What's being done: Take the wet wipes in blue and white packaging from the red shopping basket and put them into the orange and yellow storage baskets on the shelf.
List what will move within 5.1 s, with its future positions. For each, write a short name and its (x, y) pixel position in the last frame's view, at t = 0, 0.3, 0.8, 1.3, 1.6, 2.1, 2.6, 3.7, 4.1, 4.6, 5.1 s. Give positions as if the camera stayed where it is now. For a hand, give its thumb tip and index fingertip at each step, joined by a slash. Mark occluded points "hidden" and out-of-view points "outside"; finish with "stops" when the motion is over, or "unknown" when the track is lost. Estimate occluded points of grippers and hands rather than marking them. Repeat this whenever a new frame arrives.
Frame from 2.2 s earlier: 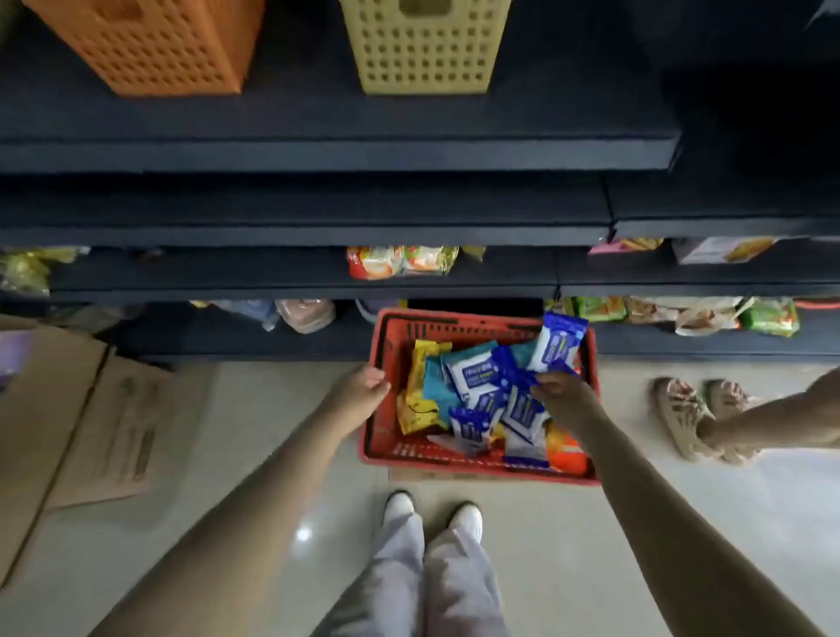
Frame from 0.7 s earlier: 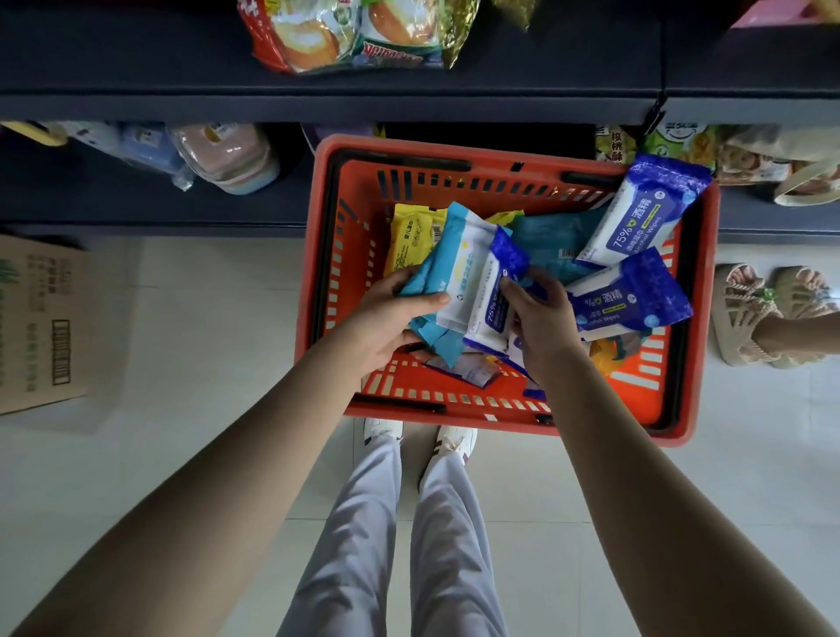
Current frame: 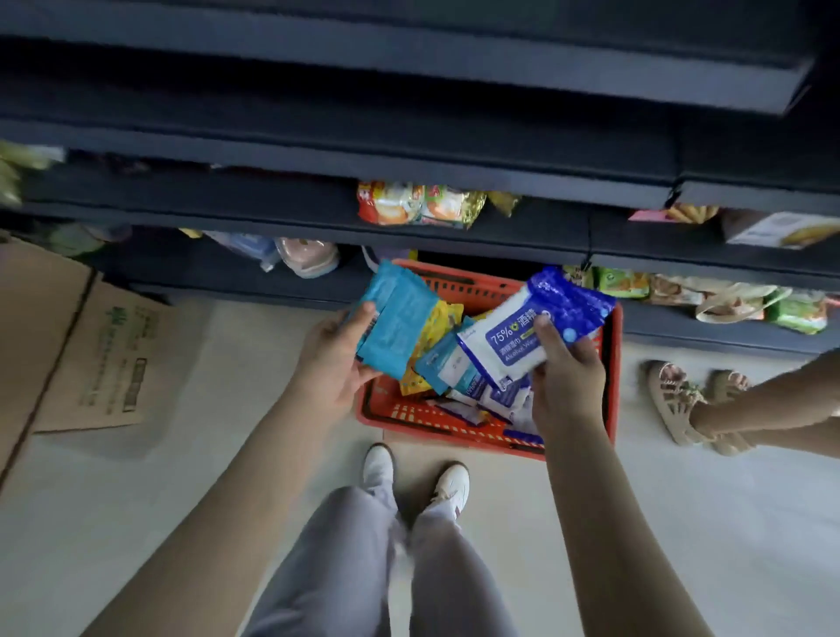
blue and white alcohol wipes pack: (532, 328) (379, 211) outside outside outside outside hidden outside stops
teal and white wipes pack: (395, 319) (103, 230) outside outside outside outside outside outside outside outside outside
left hand: (374, 307)/(383, 308) (4, 211)/(116, 212) outside outside outside outside outside outside outside outside (199, 76)/(243, 82)
right hand: (536, 319)/(542, 322) (404, 187)/(425, 186) outside outside outside outside outside outside outside outside (303, 263)/(324, 255)

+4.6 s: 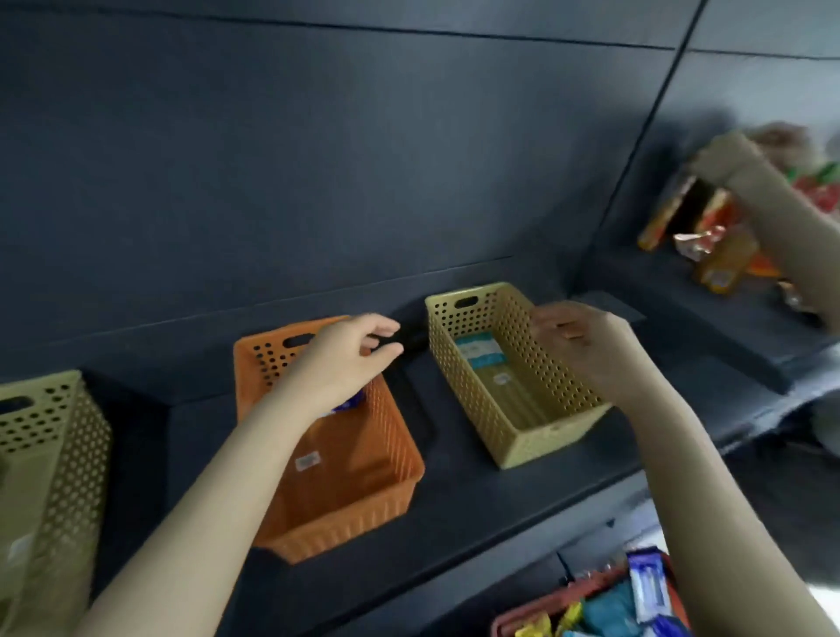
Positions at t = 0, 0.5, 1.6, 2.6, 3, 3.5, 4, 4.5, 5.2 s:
blue and white alcohol wipes pack: hidden outside outside outside outside (480, 525) (321, 396) (316, 429) (319, 427)
teal and white wipes pack: hidden outside outside outside outside (271, 620) (188, 413) (199, 391) (195, 393)
left hand: (398, 344)/(401, 326) outside outside outside outside (257, 584)/(257, 540) (180, 418)/(169, 395) (191, 401)/(184, 380) (167, 388)/(179, 385)
right hand: (533, 331)/(527, 315) outside outside outside (743, 621)/(732, 603) (495, 524)/(503, 485) (330, 386)/(336, 365) (328, 425)/(334, 411) (296, 369)/(307, 360)

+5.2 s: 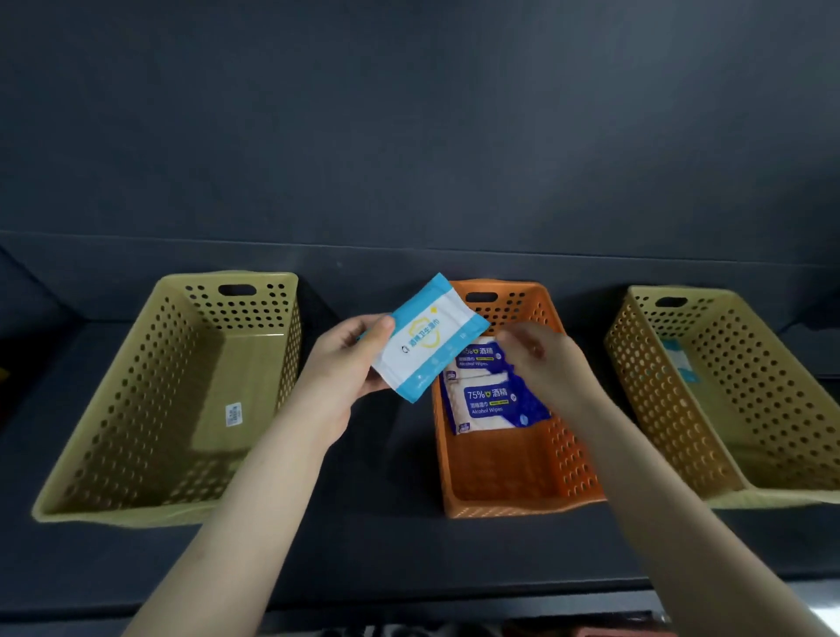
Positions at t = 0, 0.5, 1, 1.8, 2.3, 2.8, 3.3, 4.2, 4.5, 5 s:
teal and white wipes pack: (427, 336) (699, 345) (710, 388) (690, 398) (710, 402) stops
left hand: (390, 320)/(397, 320) (614, 323)/(612, 304) (696, 379)/(666, 315) (689, 373)/(669, 315) (684, 412)/(679, 368) outside outside outside outside outside
right hand: (499, 333)/(503, 325) (727, 338)/(739, 329) (717, 388)/(725, 383) (700, 392)/(710, 389) (837, 426)/(837, 392) outside outside outside outside outside

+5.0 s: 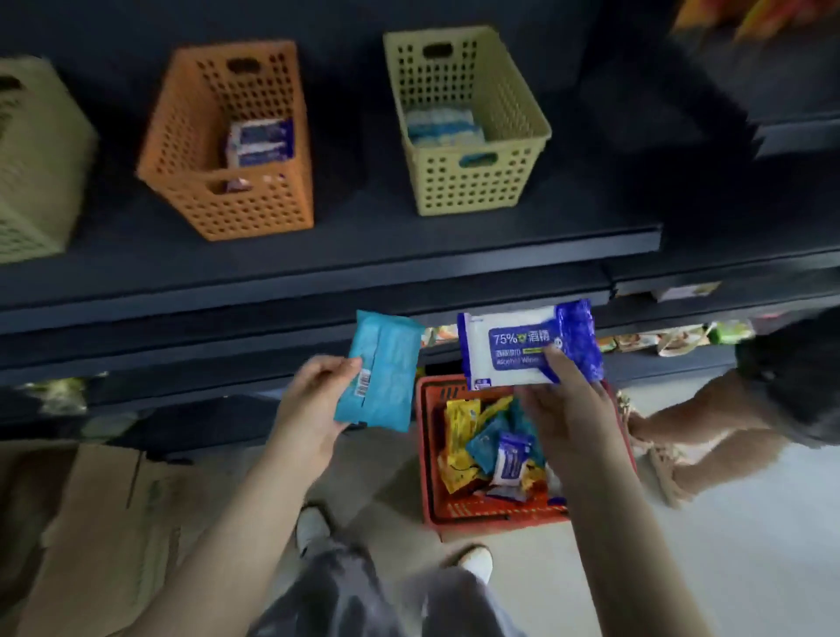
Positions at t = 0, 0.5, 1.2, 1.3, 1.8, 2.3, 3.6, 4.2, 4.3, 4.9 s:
blue and white alcohol wipes pack: (528, 345) (275, 203) (237, 88) (249, 105) (260, 120) (260, 128) stops
teal and white wipes pack: (381, 370) (96, 233) (95, 78) (98, 74) (120, 75) (203, 20) (458, 160) (455, 178) (453, 171) (436, 143)
left hand: (358, 363)/(352, 372) (61, 216)/(72, 200) (77, 76)/(79, 59) (79, 71)/(83, 57) (100, 67)/(114, 64) (179, 12)/outside (411, 73)/(395, 33) (411, 74)/(396, 34) (412, 73)/(397, 35) (272, 240)/(289, 225)
right hand: (543, 350)/(537, 353) (277, 215)/(295, 196) (244, 86)/(240, 74) (254, 102)/(251, 92) (257, 102)/(279, 69) outside/(234, 41) (464, 161)/(480, 134) (462, 172)/(482, 163) (464, 158)/(482, 153) (364, 292)/(382, 272)

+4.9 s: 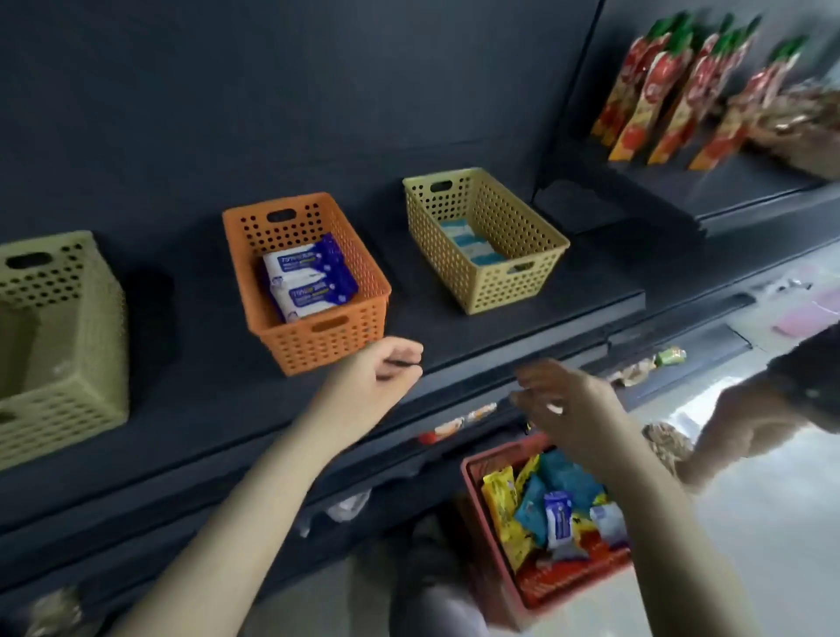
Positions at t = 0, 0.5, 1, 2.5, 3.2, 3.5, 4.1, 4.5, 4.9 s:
blue and white alcohol wipes pack: (559, 519) (559, 519) (559, 519) (586, 390) (368, 243) (296, 220) (292, 246) (300, 276) (301, 284)
teal and white wipes pack: (532, 512) (532, 512) (532, 512) (457, 434) (187, 313) (182, 262) (179, 249) (181, 257) (183, 258)
left hand: (416, 370)/(426, 353) (483, 572)/(490, 568) (544, 519)/(535, 515) (434, 433)/(433, 437) (147, 295)/(151, 288) (150, 248)/(151, 241) (146, 233)/(152, 228) (150, 240)/(158, 238) (153, 243)/(159, 238)
right hand: (509, 398)/(512, 376) (613, 611)/(605, 596) (619, 513)/(616, 515) (606, 372)/(593, 366) (376, 244)/(381, 236) (295, 220)/(305, 216) (298, 243)/(316, 216) (313, 271)/(312, 232) (309, 292)/(295, 266)

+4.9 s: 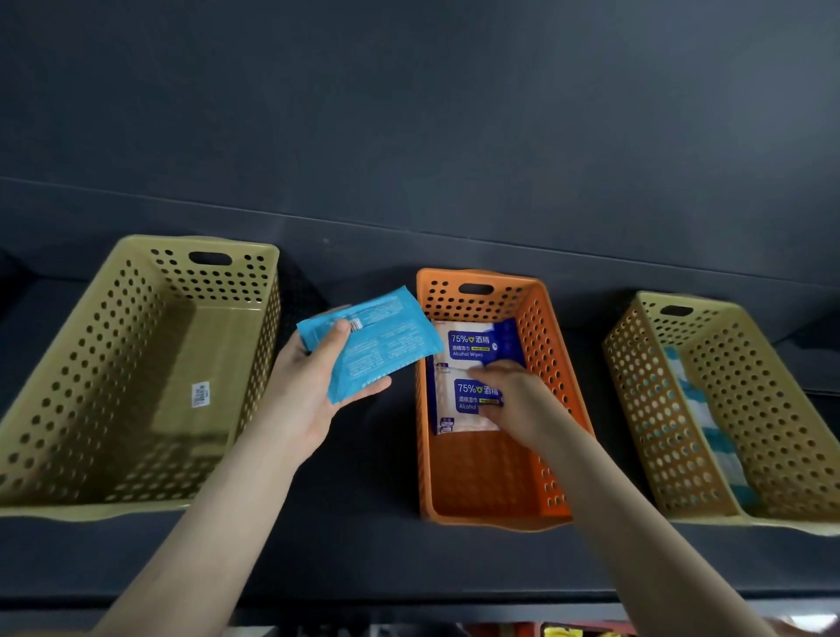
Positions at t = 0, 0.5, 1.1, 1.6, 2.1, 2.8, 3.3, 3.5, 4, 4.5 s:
teal and white wipes pack: (370, 341) (423, 325) (750, 373) (699, 352) (672, 368) (695, 375) (655, 362) (654, 363) (686, 373) (686, 373)
left hand: (349, 322)/(354, 308) (394, 278)/(428, 293) (680, 356)/(668, 308) (700, 400)/(661, 314) (695, 397)/(663, 315) (699, 398)/(665, 315) (696, 396)/(666, 314) (693, 395)/(664, 314) (736, 504)/(737, 461) outside
right hand: (478, 405)/(470, 358) (519, 308)/(485, 329) (771, 379)/(770, 371) (722, 352)/(719, 345) (690, 369)/(668, 328) (705, 358)/(674, 331) (666, 376)/(648, 346) (665, 374)/(647, 341) outside/(828, 500) outside

